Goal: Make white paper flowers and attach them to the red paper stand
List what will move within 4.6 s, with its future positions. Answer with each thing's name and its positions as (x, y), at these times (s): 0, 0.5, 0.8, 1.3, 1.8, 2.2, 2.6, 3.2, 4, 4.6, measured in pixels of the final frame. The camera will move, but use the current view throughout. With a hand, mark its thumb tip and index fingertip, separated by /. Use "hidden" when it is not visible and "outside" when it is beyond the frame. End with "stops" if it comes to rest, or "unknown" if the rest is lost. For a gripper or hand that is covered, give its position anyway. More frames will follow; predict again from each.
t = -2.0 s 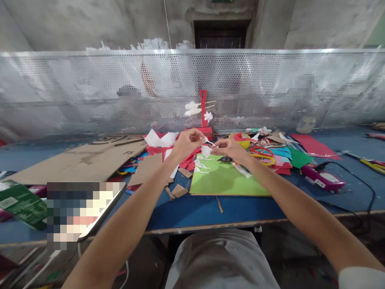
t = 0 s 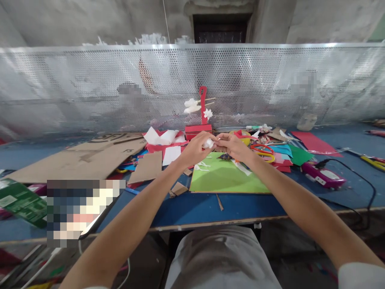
white paper flower: (209, 144) (204, 140) (205, 142) (218, 138) (219, 135) (212, 137) (212, 141) (210, 141) (208, 138) (208, 137)
white twisted paper petal: (198, 159) (198, 159) (198, 159) (198, 159) (198, 159) (198, 160) (204, 148) hidden hidden hidden
left hand: (215, 146)/(218, 142) (210, 141)/(210, 141) (210, 141)/(210, 141) (211, 140)/(218, 132) (208, 141)/(214, 132) (194, 165)/(202, 165) (201, 155)/(203, 156) (206, 150)/(208, 149) (209, 141)/(211, 139) (207, 144)/(207, 134)
right hand: (216, 142)/(217, 140) (212, 143)/(213, 142) (211, 144)/(211, 141) (223, 142)/(223, 138) (225, 139)/(226, 135) (220, 140)/(221, 137) (219, 142)/(218, 139) (216, 139)/(215, 136) stops

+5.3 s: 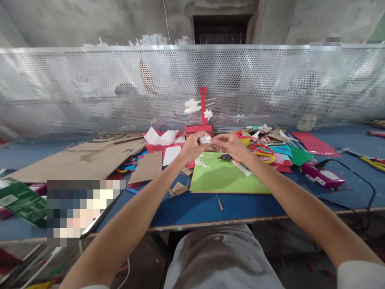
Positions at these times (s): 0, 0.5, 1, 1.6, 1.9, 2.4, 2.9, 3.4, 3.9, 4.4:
white paper flower: (206, 140) (206, 140) (204, 141) (207, 142) (210, 146) (208, 148) (207, 151) (207, 151) (207, 149) (210, 146)
white twisted paper petal: (199, 162) (199, 162) (199, 162) (199, 162) (199, 162) (198, 161) (198, 144) (204, 144) hidden hidden
left hand: (211, 143)/(212, 141) (211, 149)/(213, 132) (212, 142)/(212, 142) (211, 146)/(211, 140) (197, 157)/(198, 154) (195, 161)/(196, 160) (195, 142)/(196, 145) (203, 145)/(209, 144) (204, 143)/(209, 142) (207, 143)/(210, 144)
right hand: (213, 141)/(212, 140) (213, 141)/(214, 140) (213, 142)/(213, 141) (214, 142)/(213, 142) (217, 146)/(217, 145) (215, 147)/(215, 145) (214, 150)/(213, 148) (214, 149)/(212, 146) (214, 148)/(214, 144) (217, 144)/(215, 141)

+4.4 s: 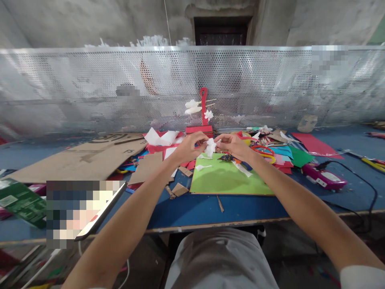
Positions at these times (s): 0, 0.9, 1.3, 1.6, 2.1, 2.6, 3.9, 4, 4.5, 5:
white twisted paper petal: (201, 157) (201, 157) (201, 156) (201, 156) (205, 139) hidden hidden hidden hidden hidden
left hand: (208, 144)/(210, 144) (213, 148)/(218, 140) (200, 153)/(204, 150) (201, 158)/(201, 157) (200, 139)/(202, 139) (209, 145)/(214, 145) (219, 155)/(222, 133) (221, 154)/(222, 134) (214, 144)/(214, 141) (217, 147)/(215, 140)

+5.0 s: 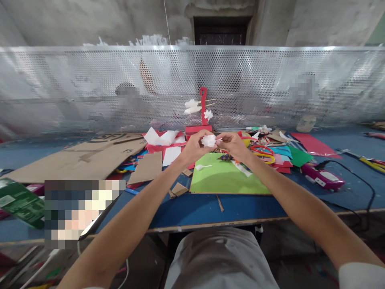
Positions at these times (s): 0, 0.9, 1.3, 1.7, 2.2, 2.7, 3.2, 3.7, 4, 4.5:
white paper flower: (209, 141) (218, 140) (214, 135) (209, 139) (211, 136) (208, 139) (210, 139) (207, 143) (204, 142) (204, 141)
white twisted paper petal: (200, 167) (200, 167) (199, 166) (207, 156) (209, 145) hidden hidden hidden hidden hidden
left hand: (217, 147)/(215, 139) (210, 141)/(210, 137) (198, 168)/(199, 166) (212, 157)/(211, 157) (211, 147)/(210, 149) (210, 144)/(207, 143) (216, 151)/(212, 126) (215, 146)/(215, 143) (214, 146)/(211, 144) (212, 144)/(211, 142)
right hand: (217, 143)/(216, 140) (225, 141)/(226, 138) (222, 137)/(222, 134) (216, 140)/(216, 136) (218, 137)/(217, 134) (214, 142)/(214, 139) (218, 141)/(217, 137) (215, 145)/(216, 142) (212, 148)/(211, 143) (213, 144)/(212, 144)

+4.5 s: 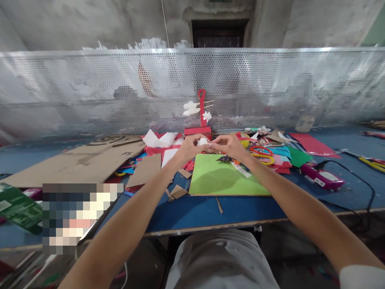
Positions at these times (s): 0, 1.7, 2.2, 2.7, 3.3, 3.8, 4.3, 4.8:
white paper flower: (203, 142) (203, 154) (202, 155) (199, 152) (198, 152) (197, 148) (199, 148) (202, 146)
left hand: (211, 146)/(210, 144) (202, 156)/(206, 155) (201, 157)/(205, 156) (200, 153)/(203, 153) (199, 153)/(201, 152) (201, 151)/(202, 151) (206, 150)/(205, 150) (208, 151)/(207, 150)

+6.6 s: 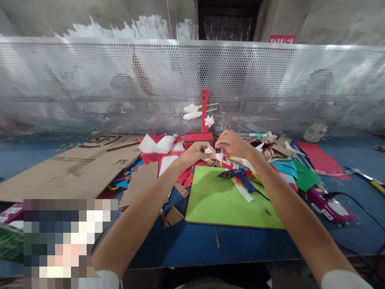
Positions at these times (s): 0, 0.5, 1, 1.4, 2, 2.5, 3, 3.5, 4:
white paper flower: (211, 153) (205, 140) (206, 140) (206, 152) (210, 135) (207, 140) (210, 135) (210, 138) (216, 132)
left hand: (216, 157)/(215, 153) (211, 143)/(208, 141) (212, 144)/(211, 141) (205, 147)/(214, 139) (212, 145)/(206, 153) (204, 151)/(197, 155) (212, 145)/(205, 152) (206, 147)/(201, 152) (207, 148)/(212, 145)
right hand: (217, 145)/(216, 150) (211, 143)/(211, 133) (212, 143)/(212, 141) (214, 152)/(213, 147) (215, 138)/(218, 136) (211, 144)/(210, 146) (213, 140)/(214, 140) (211, 144)/(209, 147) (217, 137)/(219, 143)

